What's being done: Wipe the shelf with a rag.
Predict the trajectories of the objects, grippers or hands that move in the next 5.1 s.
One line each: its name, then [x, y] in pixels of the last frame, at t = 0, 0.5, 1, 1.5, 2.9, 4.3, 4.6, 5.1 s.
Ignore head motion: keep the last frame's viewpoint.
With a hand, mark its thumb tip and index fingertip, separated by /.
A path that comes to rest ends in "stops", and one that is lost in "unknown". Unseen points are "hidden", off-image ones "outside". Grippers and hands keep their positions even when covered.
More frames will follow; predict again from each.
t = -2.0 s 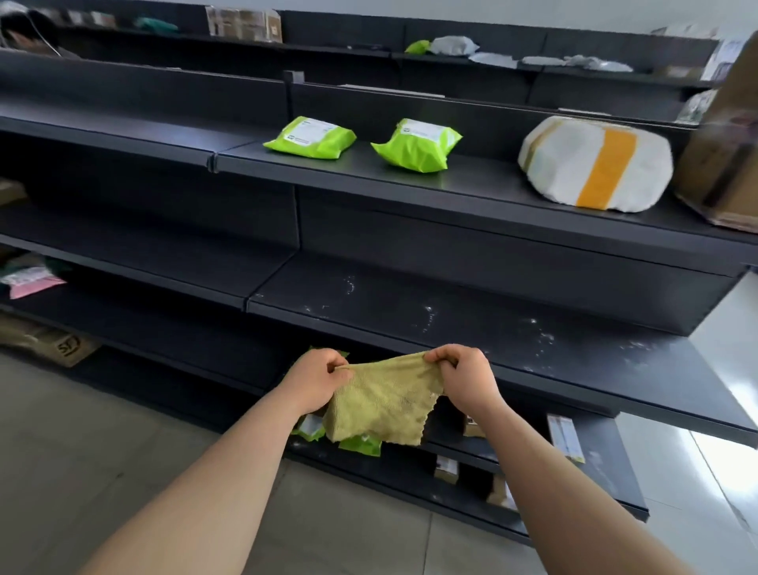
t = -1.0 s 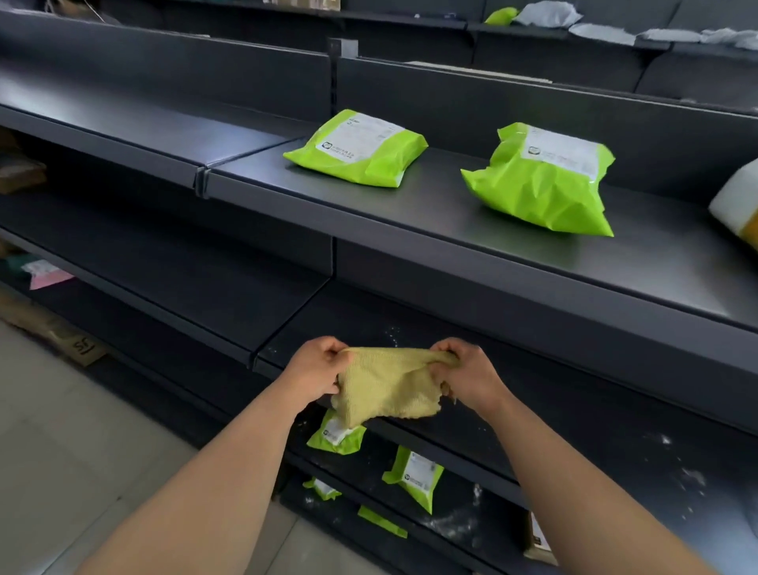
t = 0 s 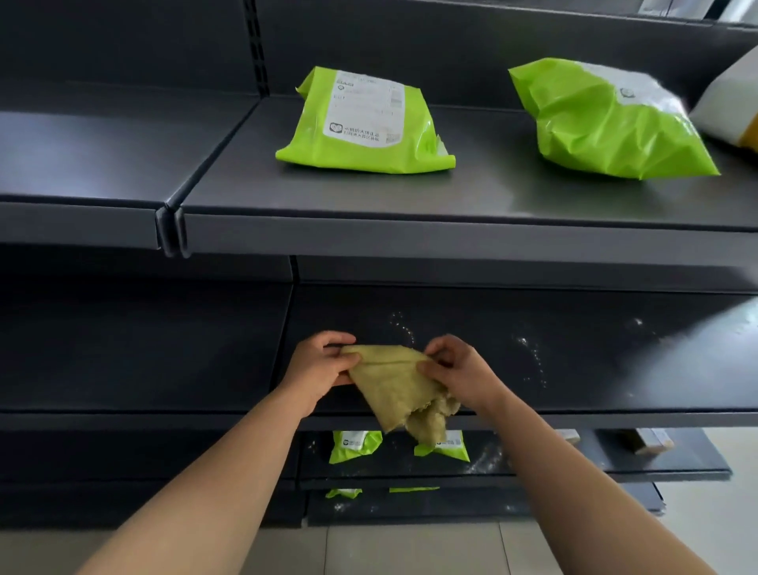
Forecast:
yellow-green rag: [400, 388] [391, 375] [361, 360] [303, 377] [408, 323] [315, 300] [313, 317] [407, 321]
left hand: [360, 356]/[357, 340] [303, 393]/[292, 360] [278, 407]/[273, 362] [264, 412]/[262, 363] [323, 397]/[294, 340] [303, 366]/[290, 341] stops
right hand: [418, 366]/[423, 357] [398, 372]/[412, 367] [343, 377]/[354, 347] [287, 402]/[281, 371] [387, 335]/[398, 309] [308, 315]/[298, 296] [314, 333]/[300, 313] [396, 340]/[398, 313]

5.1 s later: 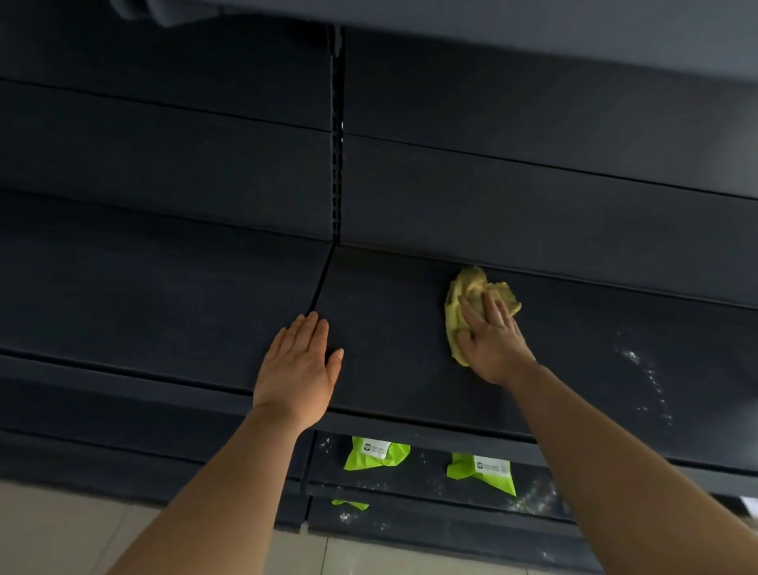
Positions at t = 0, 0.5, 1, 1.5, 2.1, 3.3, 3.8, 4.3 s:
yellow-green rag: [476, 307] [441, 359] [520, 394] [387, 375] [555, 412] [582, 324] [638, 319] [516, 288]
left hand: [338, 347]/[322, 313] [342, 348]/[334, 313] [361, 359]/[354, 334] [300, 385]/[303, 341] [384, 401]/[389, 349] [511, 367]/[498, 349] [510, 362]/[484, 332] [508, 359]/[483, 330]
right hand: [460, 329]/[463, 296] [433, 394]/[425, 347] [517, 448]/[505, 385] [362, 425]/[365, 366] [545, 458]/[537, 401] [569, 345]/[558, 313] [617, 333]/[623, 305] [511, 313]/[487, 286]

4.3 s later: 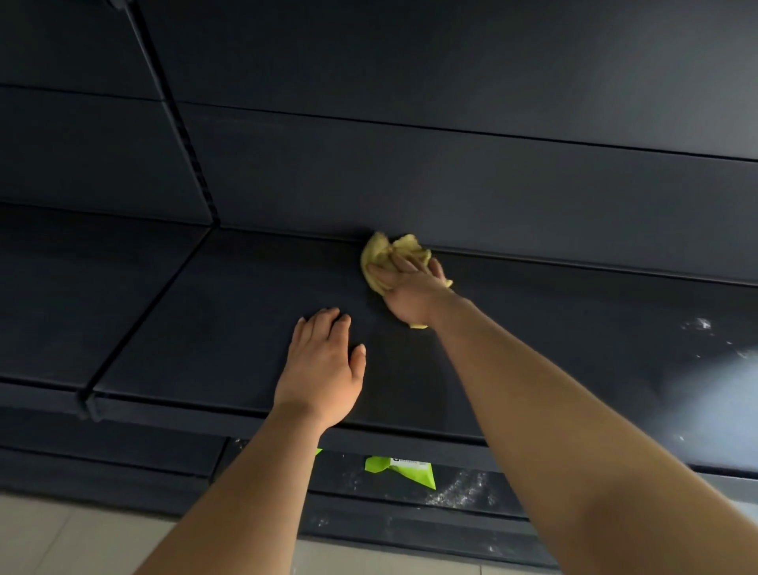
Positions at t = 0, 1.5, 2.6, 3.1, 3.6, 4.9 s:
yellow-green rag: [396, 264] [563, 371] [551, 314] [609, 292] [708, 338] outside
left hand: [359, 340]/[344, 310] [447, 368]/[443, 340] [509, 365]/[496, 340] [506, 366]/[495, 342] [507, 366]/[496, 340] [646, 381]/[635, 350]
right hand: [388, 291]/[367, 264] [552, 420]/[546, 365] [540, 350]/[524, 311] [594, 317]/[588, 285] [666, 358]/[676, 325] [755, 400]/[733, 351]

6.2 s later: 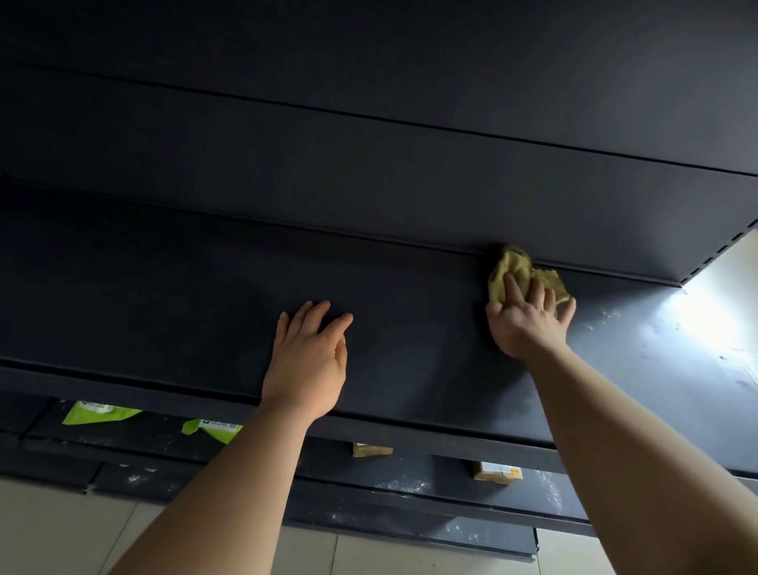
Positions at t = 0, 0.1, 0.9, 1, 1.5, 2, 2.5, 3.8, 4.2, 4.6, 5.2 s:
yellow-green rag: [522, 281] [529, 290] [564, 351] [542, 356] [495, 362] [633, 369] [555, 304] [674, 299] [698, 328] [673, 369] [754, 397]
left hand: [337, 333]/[347, 310] [337, 335]/[347, 310] [349, 338]/[356, 317] [350, 337]/[357, 317] [353, 346]/[367, 314] [494, 348]/[488, 327] [496, 348]/[492, 323] [534, 340]/[536, 314] [536, 340]/[535, 314] [553, 360]/[547, 332] [585, 396]/[569, 355]
right hand: [494, 301]/[508, 277] [496, 311]/[514, 287] [533, 388]/[553, 347] [503, 387]/[526, 345] [476, 405]/[477, 356] [626, 411]/[608, 363] [558, 338]/[539, 303] [650, 320]/[650, 295] [679, 351]/[685, 323] [634, 395]/[642, 353] [738, 427]/[741, 390]

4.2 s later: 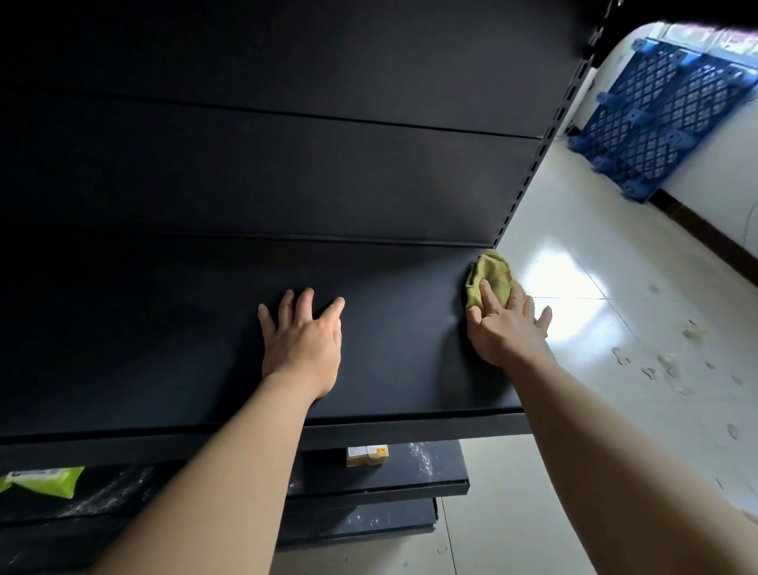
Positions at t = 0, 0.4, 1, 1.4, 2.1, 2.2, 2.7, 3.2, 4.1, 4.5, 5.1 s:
yellow-green rag: [491, 283] [455, 325] [524, 339] [483, 367] [543, 378] [540, 372] [501, 296] [482, 258] [489, 332] [407, 341] [250, 356]
left hand: [332, 318]/[338, 292] [343, 335]/[346, 308] [366, 366]/[360, 327] [365, 364]/[359, 327] [363, 363]/[360, 328] [367, 361]/[364, 327] [374, 326]/[372, 296] [374, 330]/[374, 300] [288, 375]/[290, 340] [143, 399]/[148, 355] [47, 418]/[76, 369]
right hand: [475, 308]/[486, 281] [423, 356]/[434, 315] [511, 369]/[519, 335] [440, 400]/[458, 356] [532, 417]/[539, 370] [530, 411]/[534, 364] [487, 320]/[491, 291] [468, 276]/[472, 254] [467, 363]/[470, 328] [371, 364]/[385, 327] [225, 404]/[238, 353]

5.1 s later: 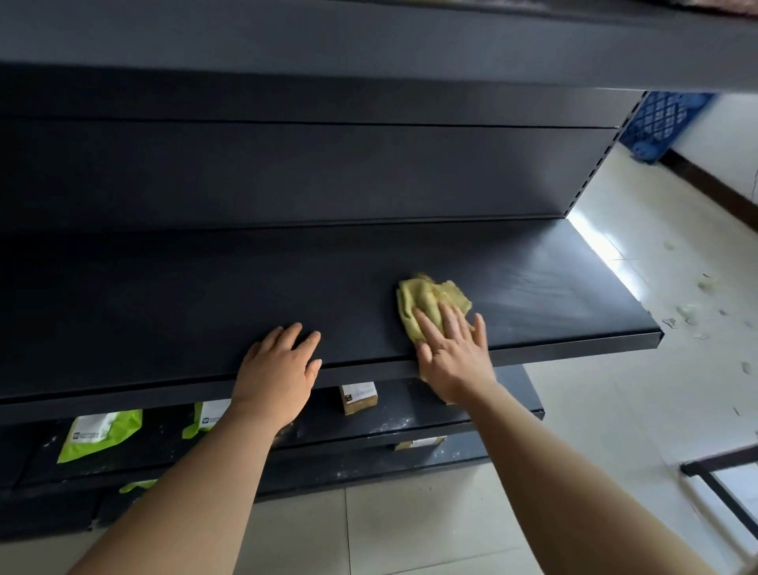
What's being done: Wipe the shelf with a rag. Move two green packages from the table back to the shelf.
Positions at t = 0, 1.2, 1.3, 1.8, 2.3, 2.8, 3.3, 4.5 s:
yellow-green rag: [431, 307] [332, 353] [335, 362] [419, 378] [667, 491] outside outside outside
left hand: [318, 355]/[316, 324] [217, 384]/[231, 350] [234, 387]/[240, 361] [379, 385]/[397, 326] [591, 443]/[604, 439] outside outside outside
right hand: [422, 340]/[418, 307] [364, 392]/[317, 361] [376, 394]/[324, 368] [440, 411]/[452, 359] [698, 543]/[757, 503] outside unknown

